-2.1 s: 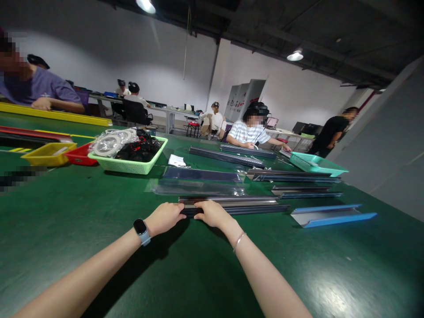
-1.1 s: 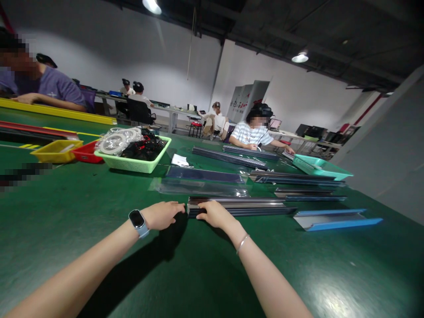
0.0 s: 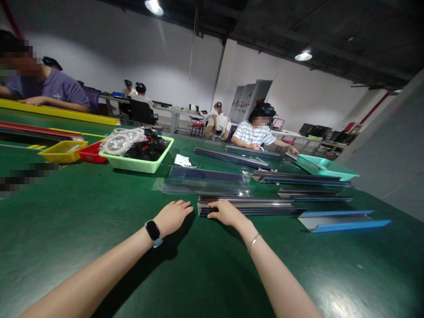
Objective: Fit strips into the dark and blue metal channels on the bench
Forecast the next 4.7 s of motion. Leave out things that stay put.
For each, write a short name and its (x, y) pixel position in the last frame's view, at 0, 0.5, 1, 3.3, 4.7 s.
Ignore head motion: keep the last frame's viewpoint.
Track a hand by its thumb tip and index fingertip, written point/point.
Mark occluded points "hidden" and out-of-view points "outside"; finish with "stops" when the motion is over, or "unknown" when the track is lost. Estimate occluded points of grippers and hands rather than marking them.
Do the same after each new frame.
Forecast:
dark metal channel: (250, 208) (263, 207) (279, 207) (325, 206) (325, 206)
blue metal channel: (342, 222) (342, 222) (342, 222) (345, 220) (292, 228)
right hand: (208, 217)/(206, 210) (219, 210)/(223, 205) (240, 208)/(240, 202) (294, 207)/(302, 200) (228, 216)/(232, 211)

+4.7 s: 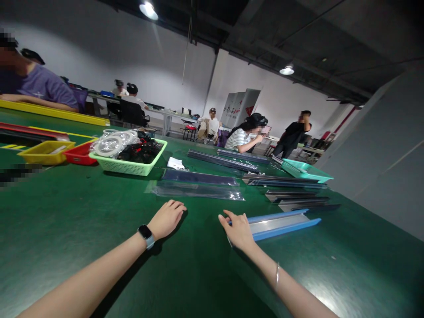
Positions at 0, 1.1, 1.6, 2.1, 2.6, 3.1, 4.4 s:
blue metal channel: (277, 225) (217, 214) (215, 210) stops
left hand: (184, 211)/(188, 211) (153, 187)/(156, 187) (156, 186)/(158, 187) (155, 189)/(155, 175) (160, 186)/(162, 184) (159, 190)/(162, 184) (161, 187)/(164, 185)
right hand: (221, 216)/(224, 211) (145, 209)/(152, 200) (175, 193)/(173, 181) (194, 183)/(193, 177) (184, 191)/(187, 183) (196, 183)/(196, 169) (185, 189)/(186, 179)

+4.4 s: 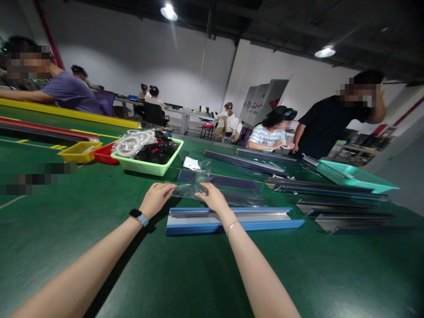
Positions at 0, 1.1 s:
right hand: (200, 194)/(201, 183) (216, 188)/(217, 176)

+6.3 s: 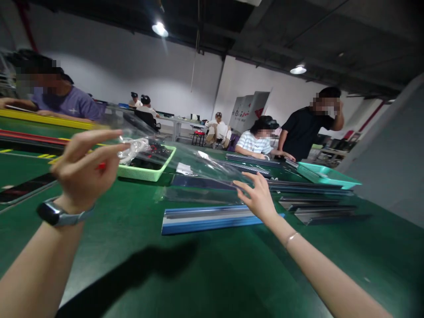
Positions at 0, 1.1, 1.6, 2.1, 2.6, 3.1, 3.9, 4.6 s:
clear plastic strip: (185, 159) (224, 211) (221, 215) stops
right hand: (240, 189)/(235, 182) (274, 213)/(267, 209) (262, 211)/(261, 211) (258, 211)/(258, 212) (258, 211)/(256, 210) (258, 213)/(254, 209) (215, 222)/(210, 215) (180, 232)/(185, 226)

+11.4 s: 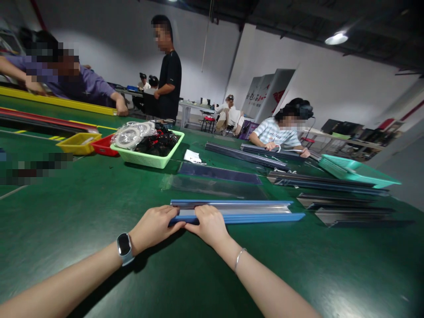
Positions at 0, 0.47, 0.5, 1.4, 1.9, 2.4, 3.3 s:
left hand: (182, 223)/(179, 217) (168, 229)/(174, 225) (168, 228)/(173, 226) (171, 225)/(179, 221) (172, 220)/(179, 208) (172, 219)/(180, 208) (173, 219)/(177, 212)
right hand: (185, 225)/(195, 218) (183, 227)/(189, 215) (183, 227)/(189, 216) (176, 227)/(181, 212) (178, 221)/(184, 209) (177, 221)/(184, 208) (180, 221)/(188, 212)

